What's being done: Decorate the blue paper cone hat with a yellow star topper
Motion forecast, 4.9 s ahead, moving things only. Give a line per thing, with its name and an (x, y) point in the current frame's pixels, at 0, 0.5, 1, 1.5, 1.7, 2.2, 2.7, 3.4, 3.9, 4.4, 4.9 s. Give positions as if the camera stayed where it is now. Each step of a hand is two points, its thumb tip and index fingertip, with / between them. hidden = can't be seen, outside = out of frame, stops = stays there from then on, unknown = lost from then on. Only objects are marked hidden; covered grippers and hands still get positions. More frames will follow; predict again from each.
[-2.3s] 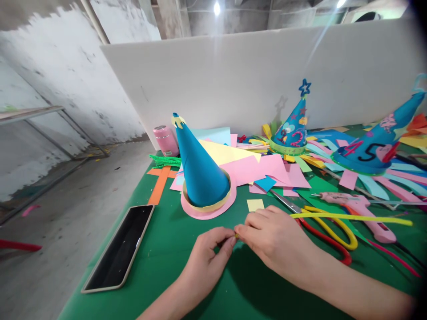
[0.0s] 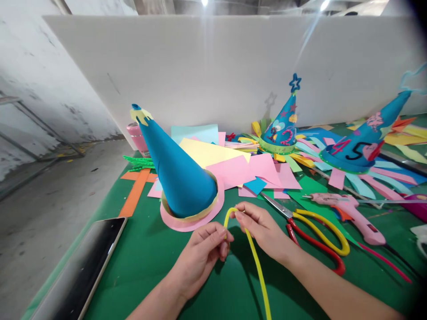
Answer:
yellow pipe cleaner: (254, 253) (265, 260) (276, 246) (269, 257) (270, 257) (272, 250) (268, 258) (266, 259) (265, 257) stops
left hand: (226, 229)/(230, 241) (220, 222)/(226, 231) (219, 222)/(225, 229) (216, 220)/(224, 227) (217, 220)/(223, 227) (216, 218)/(221, 225) (214, 218)/(220, 225) (217, 221)/(224, 227) (215, 218)/(220, 224) (217, 218)/(221, 224) (218, 220)/(223, 227)
right hand: (237, 211)/(234, 221) (231, 250)/(242, 251) (244, 218)/(261, 226) (233, 239)/(234, 243) (233, 239)/(237, 246) (243, 221)/(257, 230) (237, 238)/(236, 245) (242, 240)/(241, 246) (240, 240)/(246, 248) (240, 232)/(236, 237) (240, 233)/(241, 240)

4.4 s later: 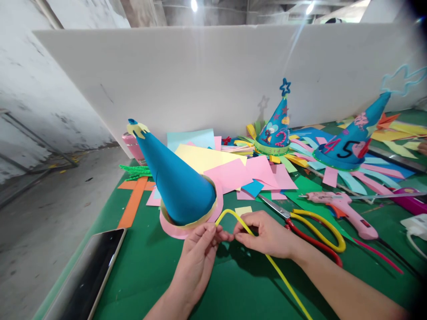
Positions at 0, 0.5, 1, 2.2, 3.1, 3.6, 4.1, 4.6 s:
yellow pipe cleaner: (267, 256) (266, 258) (261, 265) (262, 262) (261, 277) (259, 261) (242, 216) (246, 197)
left hand: (217, 225)/(221, 230) (218, 227)/(224, 233) (213, 224)/(218, 231) (222, 233)/(232, 253) (235, 257)/(230, 269) (220, 240)/(214, 256) (180, 210)/(178, 231) (241, 226)/(244, 240)
right hand: (240, 237)/(237, 243) (241, 238)/(241, 245) (237, 247)/(240, 252) (235, 232)/(241, 245) (232, 244)/(240, 252) (238, 243)/(247, 256) (265, 239)/(274, 252) (262, 181)/(259, 190)

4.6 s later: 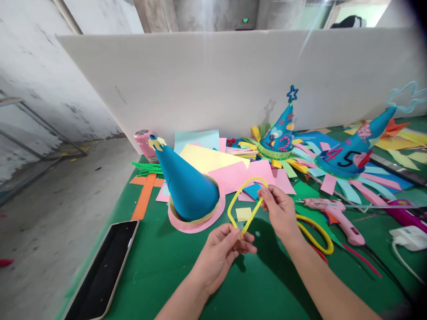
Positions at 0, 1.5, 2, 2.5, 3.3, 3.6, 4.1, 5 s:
yellow pipe cleaner: (247, 203) (236, 204) (249, 208) (250, 214) (236, 207) (237, 207) (247, 206) (229, 208)
left hand: (241, 228)/(243, 239) (237, 232)/(238, 247) (239, 233)/(236, 248) (242, 236)/(235, 252) (234, 242)/(231, 259) (234, 240)/(234, 256) (241, 238)/(241, 255) (247, 227)/(248, 248)
right hand: (262, 189)/(259, 196) (234, 220)/(237, 230) (228, 225)/(232, 230) (263, 194)/(264, 201) (243, 214)/(235, 214) (235, 237)/(221, 240) (237, 235)/(234, 244) (242, 241)/(248, 257)

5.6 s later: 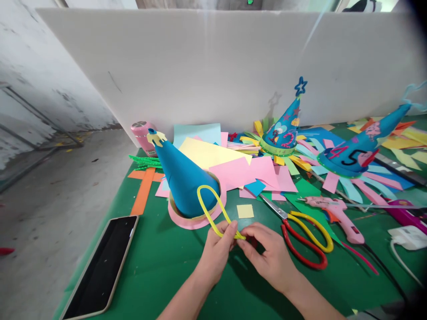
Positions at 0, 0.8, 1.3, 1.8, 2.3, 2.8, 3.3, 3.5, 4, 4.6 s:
left hand: (236, 222)/(236, 240) (236, 222)/(233, 242) (240, 224)/(235, 243) (238, 222)/(233, 240) (237, 224)/(232, 244) (236, 224)/(234, 244) (241, 227)/(234, 248) (240, 227)/(234, 247) (239, 226)/(232, 247) (243, 233)/(242, 253)
right hand: (241, 243)/(239, 241) (259, 223)/(262, 240) (240, 242)/(239, 242) (241, 247)/(239, 246) (244, 245)/(237, 253) (244, 233)/(244, 245) (239, 241)/(242, 248) (239, 241)/(242, 249) (242, 244)/(241, 244) (241, 239)/(245, 254)

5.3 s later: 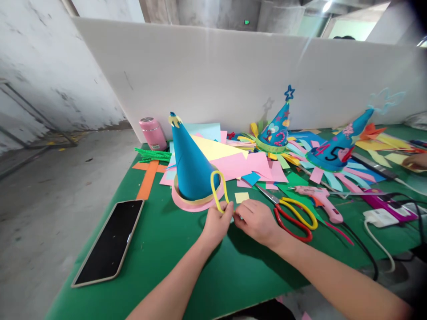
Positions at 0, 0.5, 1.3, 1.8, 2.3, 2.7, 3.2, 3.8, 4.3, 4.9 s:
yellow pipe cleaner: (220, 191) (225, 196) (230, 199) (214, 192) (212, 201) (219, 213) (241, 227) (223, 220) (212, 191) (221, 189)
left hand: (237, 203)/(227, 217) (249, 211)/(244, 229) (245, 213)/(242, 226) (234, 199)/(229, 212) (236, 202)/(237, 217) (237, 207)/(239, 211) (238, 209)/(240, 217) (234, 203)/(238, 212) (234, 197)/(234, 211) (237, 200)/(233, 214)
right hand: (235, 215)/(244, 223) (245, 219)/(246, 229) (243, 218)/(246, 226) (237, 212)/(238, 217) (239, 207)/(241, 213) (241, 206)/(241, 212) (243, 205)/(240, 208) (241, 205)/(237, 204) (237, 203)/(233, 205) (240, 213)/(234, 217)

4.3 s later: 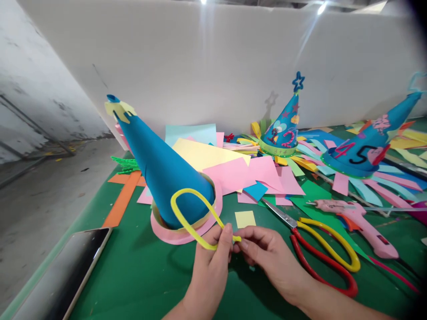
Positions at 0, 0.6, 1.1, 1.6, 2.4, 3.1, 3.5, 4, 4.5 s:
yellow pipe cleaner: (199, 219) (213, 214) (208, 213) (205, 216) (203, 222) (216, 246) (246, 289) (216, 213) (221, 211)
left hand: (232, 227)/(232, 251) (238, 230)/(232, 256) (238, 225)/(233, 245) (237, 226)/(237, 248) (243, 235)/(245, 260) (243, 240)/(245, 262) (242, 252)/(242, 271) (243, 229)/(232, 250) (247, 232)/(247, 259)
right hand: (237, 239)/(232, 242) (243, 254)/(233, 260) (240, 245)/(239, 255) (245, 250)/(241, 261) (250, 251)/(249, 260) (243, 235)/(251, 254) (243, 251)/(252, 260) (244, 252)/(247, 263) (239, 252)/(247, 263)

